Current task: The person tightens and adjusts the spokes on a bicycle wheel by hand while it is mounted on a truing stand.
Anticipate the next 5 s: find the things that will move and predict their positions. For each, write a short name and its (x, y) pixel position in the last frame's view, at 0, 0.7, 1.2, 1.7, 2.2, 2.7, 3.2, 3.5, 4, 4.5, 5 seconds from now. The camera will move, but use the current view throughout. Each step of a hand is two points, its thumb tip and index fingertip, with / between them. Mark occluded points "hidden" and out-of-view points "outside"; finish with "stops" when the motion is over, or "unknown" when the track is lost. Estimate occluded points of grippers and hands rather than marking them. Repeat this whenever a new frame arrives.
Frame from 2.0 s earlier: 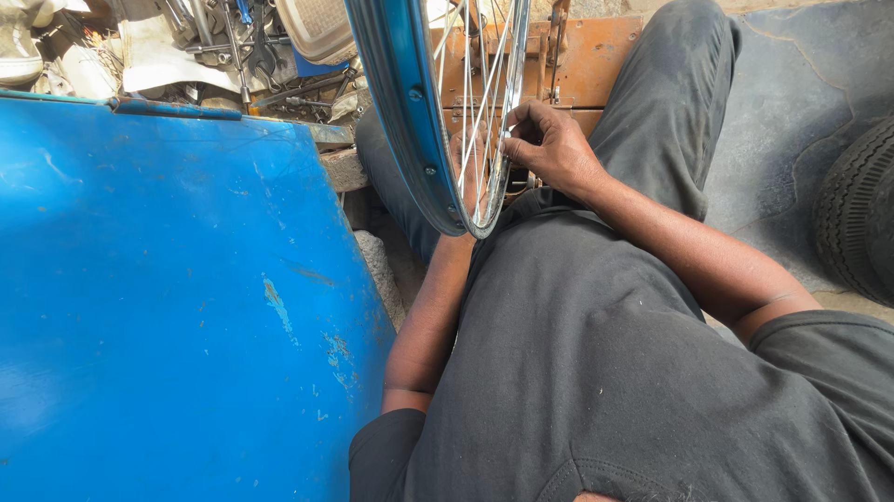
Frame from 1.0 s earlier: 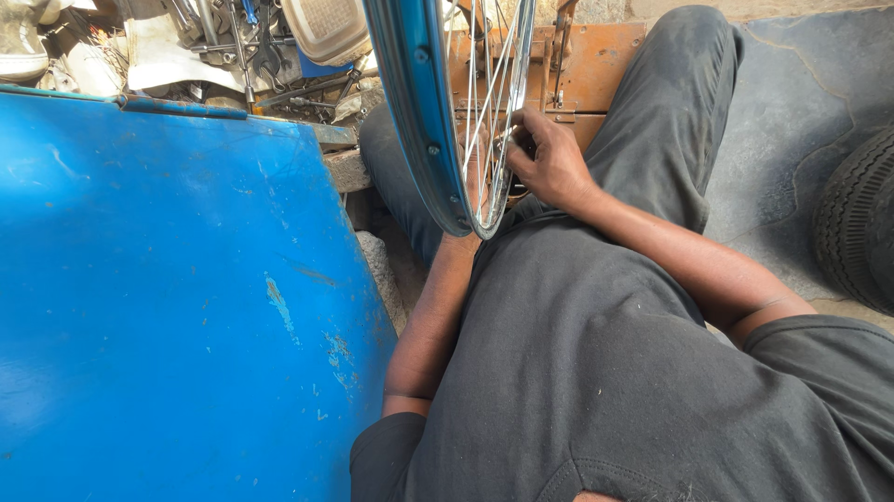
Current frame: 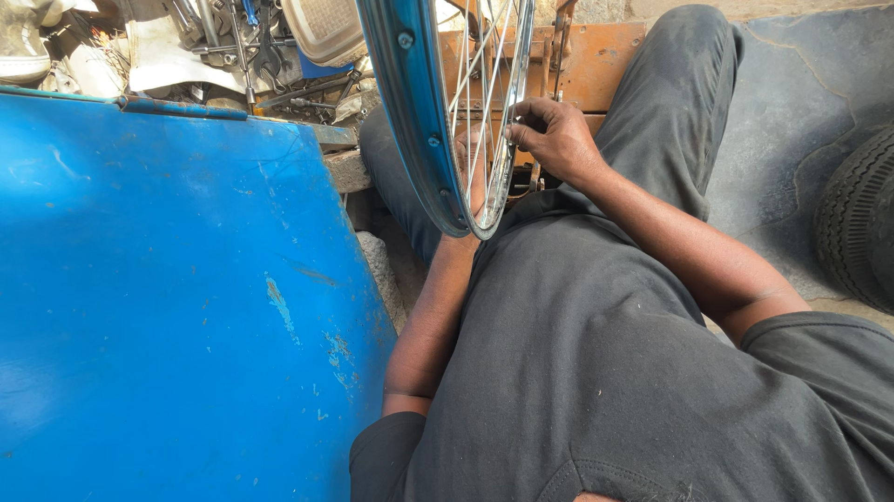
left hand: (487, 143)/(487, 140) (490, 155)/(475, 129) (489, 153)/(487, 130) (478, 145)/(493, 142) (489, 153)/(483, 130) (464, 140)/(476, 135) (468, 139)/(484, 143) (467, 144)/(492, 137) stops
right hand: (510, 129)/(514, 116) (506, 143)/(514, 131) (504, 149)/(506, 122) (503, 145)/(509, 128) (510, 136)/(513, 115) (522, 117)/(522, 100) (506, 131)/(521, 115) (505, 141)/(515, 113) (509, 147)/(514, 121) (495, 144)/(516, 132) (517, 119)/(519, 109)

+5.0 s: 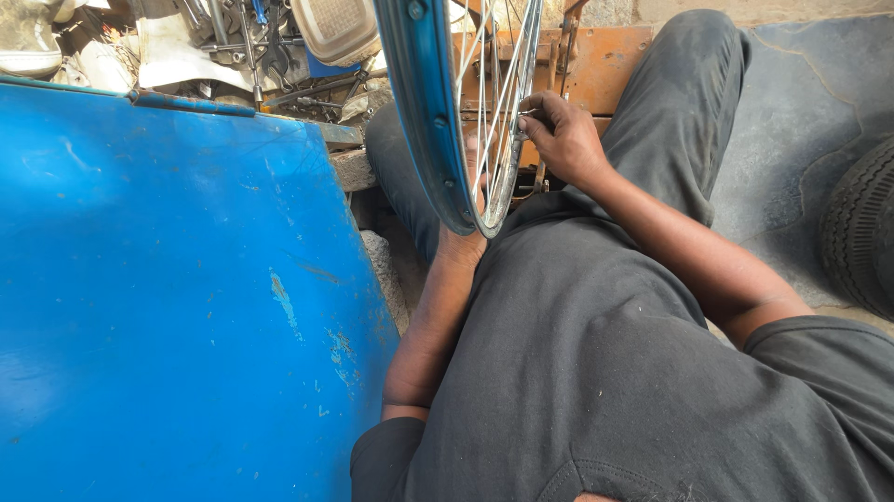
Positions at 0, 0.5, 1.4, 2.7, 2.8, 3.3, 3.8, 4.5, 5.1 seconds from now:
small round metal spoke wrench: (521, 125) (513, 138) (512, 140) (514, 133) (514, 135) (513, 139) (512, 126) (544, 148) (552, 190)
left hand: (471, 150)/(481, 138) (485, 133)/(507, 140) (494, 136)/(502, 136) (488, 134)/(501, 134) (490, 136)/(501, 136) (484, 139)/(499, 151) (480, 135)/(499, 148) (470, 146)/(480, 139) (469, 191)/(460, 190)
right hand: (521, 121)/(523, 111) (513, 136)/(509, 133) (509, 145)/(505, 141) (509, 140)/(517, 124) (510, 145)/(519, 116) (499, 143)/(511, 128) (508, 134)/(513, 115) (548, 123)/(544, 122) (536, 161)/(536, 185)

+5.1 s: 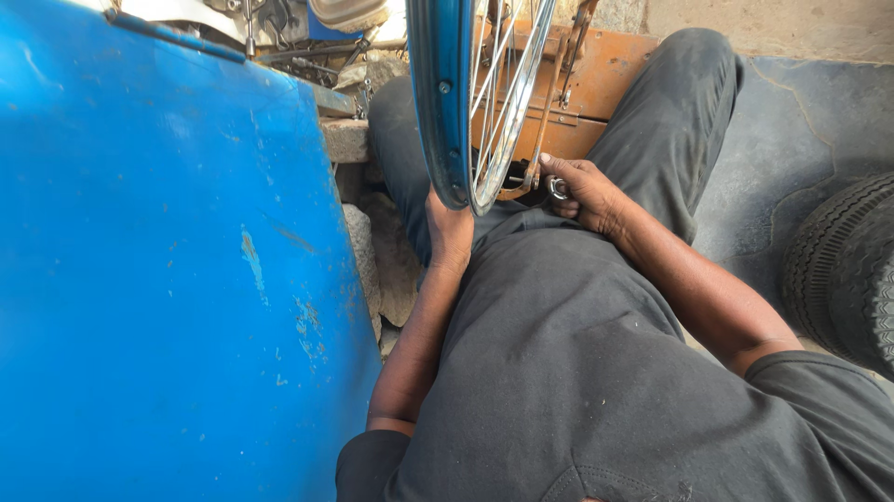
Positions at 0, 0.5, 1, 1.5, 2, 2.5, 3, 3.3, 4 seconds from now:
blue-rimmed spoked bicycle wheel: (472, 84) (482, 43) (477, 60) (478, 75) (477, 81) (431, 75) outside outside outside
small round metal spoke wrench: (557, 187) (545, 191) (552, 187) (551, 184) (548, 184) (532, 195) hidden hidden hidden
left hand: (475, 177)/(464, 174) (492, 158)/(487, 139) (483, 158)/(481, 139) (468, 177)/(466, 145) (470, 171)/(435, 130) (456, 167)/(459, 153) (510, 134)/(499, 150) (490, 144)/(479, 162) (478, 164)/(475, 178)
right hand: (545, 155)/(542, 179) (526, 163)/(522, 178) (536, 155)/(532, 180) (535, 150)/(536, 177) (536, 154)/(539, 175) (524, 171)/(515, 180) (563, 154)/(553, 180) (553, 167)/(557, 168) (549, 176)/(548, 203)

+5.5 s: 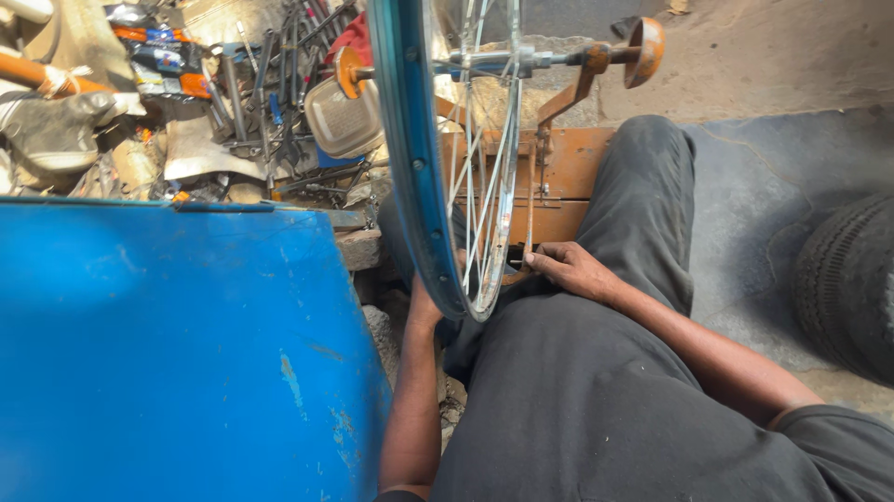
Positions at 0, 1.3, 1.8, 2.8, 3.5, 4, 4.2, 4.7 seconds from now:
blue-rimmed spoked bicycle wheel: (447, 132) (442, 172) (445, 184) (436, 166) (441, 179) (447, 190) (447, 188) (447, 175)
small round metal spoke wrench: hidden (536, 262) (540, 233) (547, 177) hidden hidden hidden hidden
left hand: (459, 263)/(458, 256) (489, 233)/(481, 226) (493, 227)/(486, 222) (483, 222)/(480, 222) (461, 218)/(462, 200) (444, 206)/(443, 184) (461, 213)/(450, 186) (426, 243)/(438, 227)
right hand: (528, 255)/(535, 277) (530, 240)/(535, 270) (532, 237)/(534, 260) (536, 179)/(549, 172) (543, 227)/(539, 202) (547, 230)/(550, 191) (548, 233)/(544, 208) (536, 246)/(536, 219)

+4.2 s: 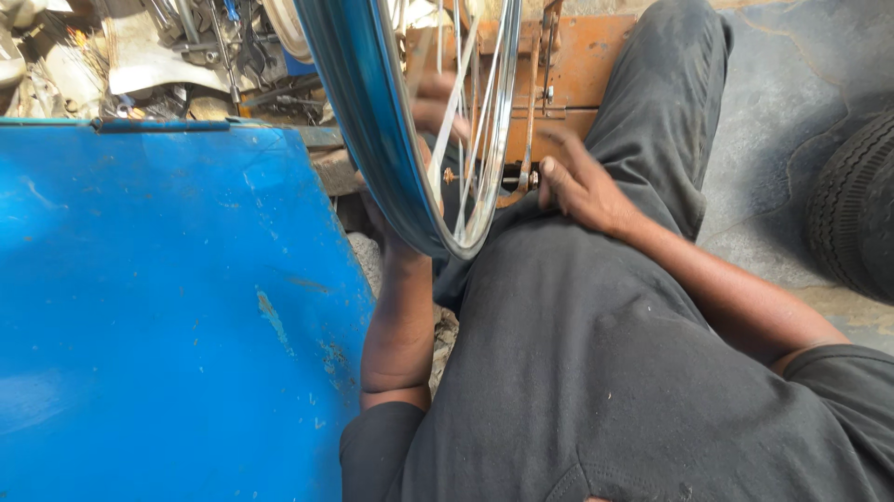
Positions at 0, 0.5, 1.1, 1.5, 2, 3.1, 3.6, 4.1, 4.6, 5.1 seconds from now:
blue-rimmed spoked bicycle wheel: (416, 105) (417, 82) stops
left hand: (447, 141)/(433, 109) (410, 178)/(423, 160) (470, 214)/(450, 188) (455, 187)/(481, 185) (481, 203)/(492, 180) outside outside outside outside outside
right hand: (546, 163)/(543, 133) (533, 179)/(533, 146) (546, 157)/(550, 136) (568, 121)/(565, 164) (542, 124)/(538, 170) (537, 185)/(546, 180) (540, 180)/(549, 179) (544, 174)/(553, 179) (539, 178)/(550, 183) outside

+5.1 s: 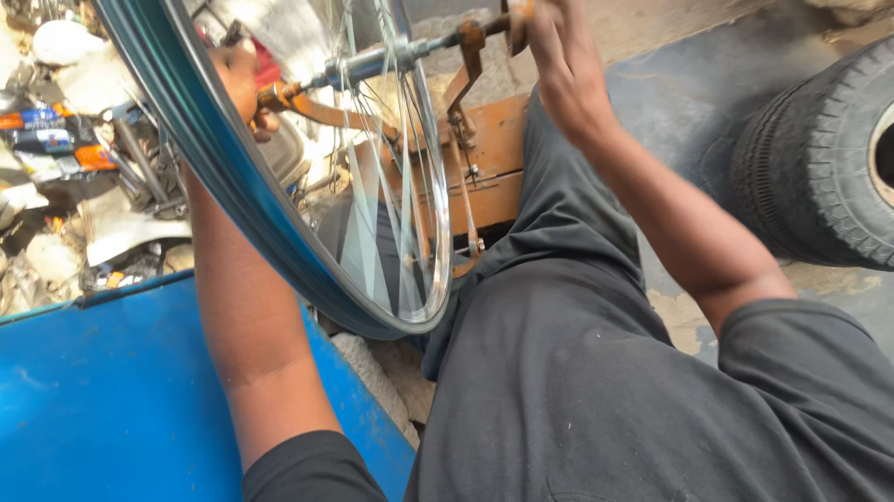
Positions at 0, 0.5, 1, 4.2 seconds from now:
left hand: (175, 9)/outside (214, 60)/(220, 53) (218, 73)/(223, 65) (306, 163)/(269, 147)
right hand: (548, 31)/(537, 14) outside outside (542, 50)/(538, 65)

